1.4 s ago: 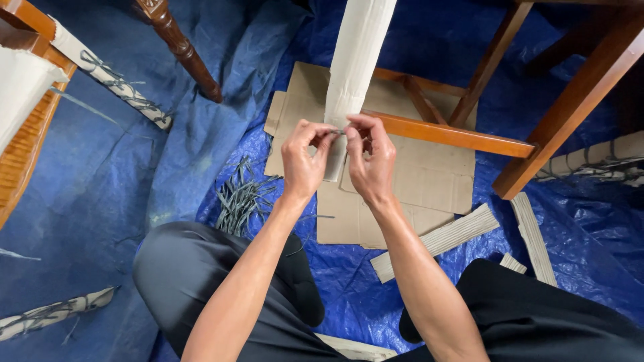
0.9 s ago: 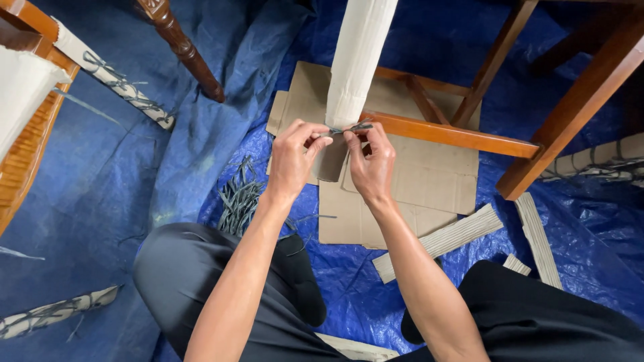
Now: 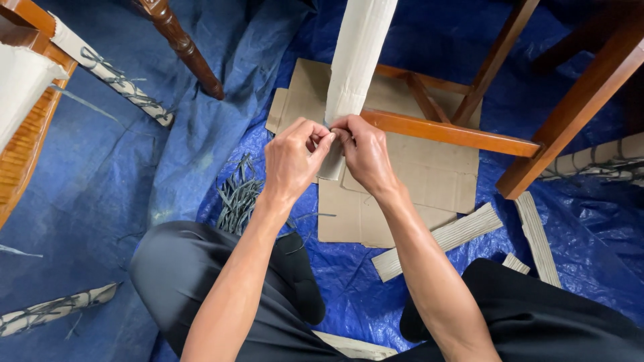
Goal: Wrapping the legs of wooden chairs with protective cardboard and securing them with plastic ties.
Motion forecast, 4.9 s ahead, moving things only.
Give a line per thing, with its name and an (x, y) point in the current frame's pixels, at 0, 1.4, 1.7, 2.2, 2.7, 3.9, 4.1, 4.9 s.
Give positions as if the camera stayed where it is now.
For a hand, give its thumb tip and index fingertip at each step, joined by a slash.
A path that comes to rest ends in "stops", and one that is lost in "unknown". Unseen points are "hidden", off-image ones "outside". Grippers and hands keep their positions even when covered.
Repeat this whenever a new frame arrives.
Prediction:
gray plastic tie: (331, 130) (329, 145) (328, 134) (335, 135) (332, 133) (334, 132) (336, 134) (336, 151)
left hand: (334, 137)/(325, 138) (331, 137)/(332, 128) (330, 136)/(329, 131) (331, 135)/(325, 131) (333, 129)/(338, 125) (329, 127)/(330, 120) (329, 127)/(331, 121) (326, 177)/(330, 161)
right hand: (338, 130)/(337, 126) (340, 134)/(337, 134) (337, 137)/(336, 131) (335, 136)/(341, 130) (342, 135)/(348, 133) (346, 137)/(351, 138) (350, 142)/(357, 139) (319, 263)/(318, 260)

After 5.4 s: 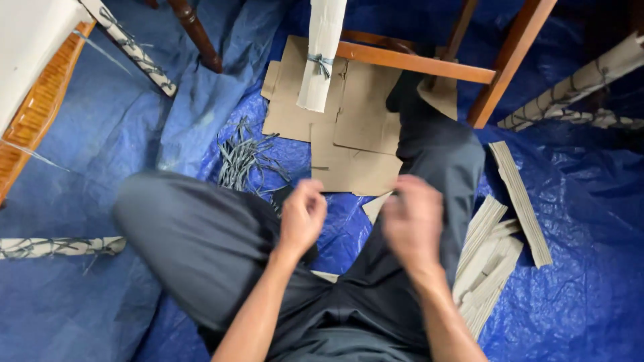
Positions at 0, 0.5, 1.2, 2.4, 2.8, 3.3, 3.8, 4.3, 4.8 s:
gray plastic tie: hidden hidden hidden hidden hidden hidden (286, 170) (287, 160) (334, 151)
bunch of gray plastic ties: (241, 159) (241, 159) (241, 159) (287, 223) (292, 207) (300, 210) (307, 174) (296, 107) (296, 107)
left hand: (323, 200)/(322, 190) (357, 252)/(356, 239) (295, 192)/(291, 180) (266, 195)/(252, 201) (297, 181)/(271, 193) (267, 186)/(251, 203) (324, 184)/(299, 177) (286, 165)/(285, 174) (336, 168)/(337, 167)
right hand: (387, 201)/(394, 186) (487, 179)/(486, 192) (410, 157)/(415, 155) (368, 171)/(370, 169) (367, 177)/(369, 177) (363, 180)/(366, 178) (353, 185)/(354, 181) (345, 188)/(347, 188) (334, 161)/(322, 167)

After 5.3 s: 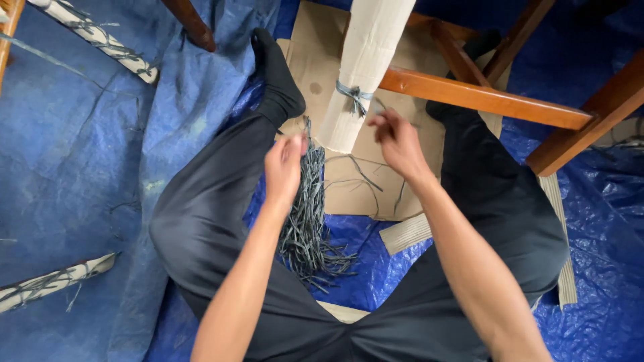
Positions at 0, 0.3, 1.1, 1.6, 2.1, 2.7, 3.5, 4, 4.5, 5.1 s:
gray plastic tie: (399, 136) (327, 90) (337, 119) (333, 109) (334, 126) (333, 127) (342, 117) (340, 117) (337, 120) (335, 115)
left hand: (302, 139)/(309, 139) (329, 85)/(344, 91) (330, 135)/(339, 120) (307, 79)/(309, 84) (324, 101)/(324, 113) (316, 105)/(320, 108) (319, 112)/(320, 101) (275, 70)/(296, 79) (327, 141)/(325, 132) (321, 110)/(325, 101)
right hand: (379, 122)/(374, 121) (362, 115)/(350, 103) (339, 139)/(341, 138) (385, 124)/(375, 128) (331, 101)/(324, 93) (351, 104)/(346, 98) (367, 122)/(362, 117) (387, 121)/(376, 122) (358, 127)/(354, 115) (338, 126)/(332, 119)

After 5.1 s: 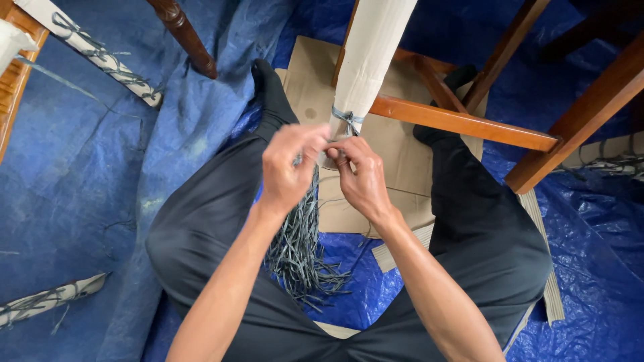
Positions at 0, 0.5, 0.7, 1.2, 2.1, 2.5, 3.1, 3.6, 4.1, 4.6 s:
left hand: (319, 140)/(323, 131) (324, 141)/(320, 141) (325, 139)/(325, 153) (310, 121)/(311, 127) (328, 144)/(324, 140) (320, 156)/(316, 154) (325, 149)/(325, 141) (332, 140)/(326, 142) (334, 141)/(332, 146) (326, 135)/(326, 141)
right hand: (333, 154)/(328, 147) (335, 152)/(332, 141) (333, 152)/(332, 146) (348, 157)/(351, 159) (331, 150)/(330, 141) (333, 142)/(336, 145) (334, 152)/(334, 145) (340, 150)/(344, 143) (339, 152)/(340, 149) (342, 150)/(349, 152)

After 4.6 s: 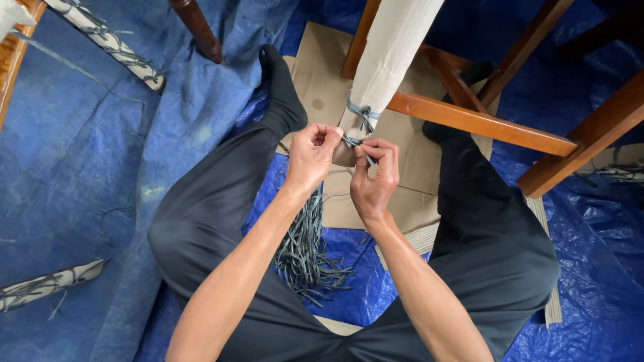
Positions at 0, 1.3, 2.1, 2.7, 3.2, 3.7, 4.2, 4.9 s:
gray plastic tie: hidden (288, 163) (353, 224) (436, 59) (376, 29) (377, 38) (425, 45) (394, 20)
left hand: (340, 130)/(339, 136) (290, 180)/(289, 181) (352, 231)/(350, 236) (346, 54)/(356, 21) (352, 31)/(355, 26) (344, 42)/(344, 36) (404, 46)/(393, 40) (369, 25)/(363, 20)
right hand: (357, 147)/(365, 150) (355, 231)/(354, 232) (356, 221)/(347, 221) (442, 49)/(437, 42) (451, 54)/(447, 49) (442, 84)/(429, 70) (434, 56)/(428, 42) (449, 53)/(448, 55)

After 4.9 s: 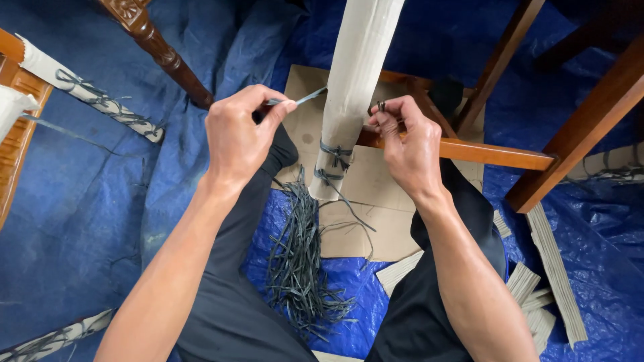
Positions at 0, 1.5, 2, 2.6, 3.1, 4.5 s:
gray plastic tie: (318, 94) (337, 107) (340, 103) (336, 103) (327, 102) (328, 108)
left hand: (293, 104)/(287, 100) (332, 87)/(320, 106) (323, 88)/(327, 94) (322, 100)/(319, 100) (330, 107)/(326, 103) (321, 118)/(316, 113)
right hand: (379, 111)/(380, 112) (340, 118)/(338, 102) (353, 121)/(356, 116) (346, 103)/(349, 100) (337, 111)/(335, 100) (332, 106)/(330, 102)

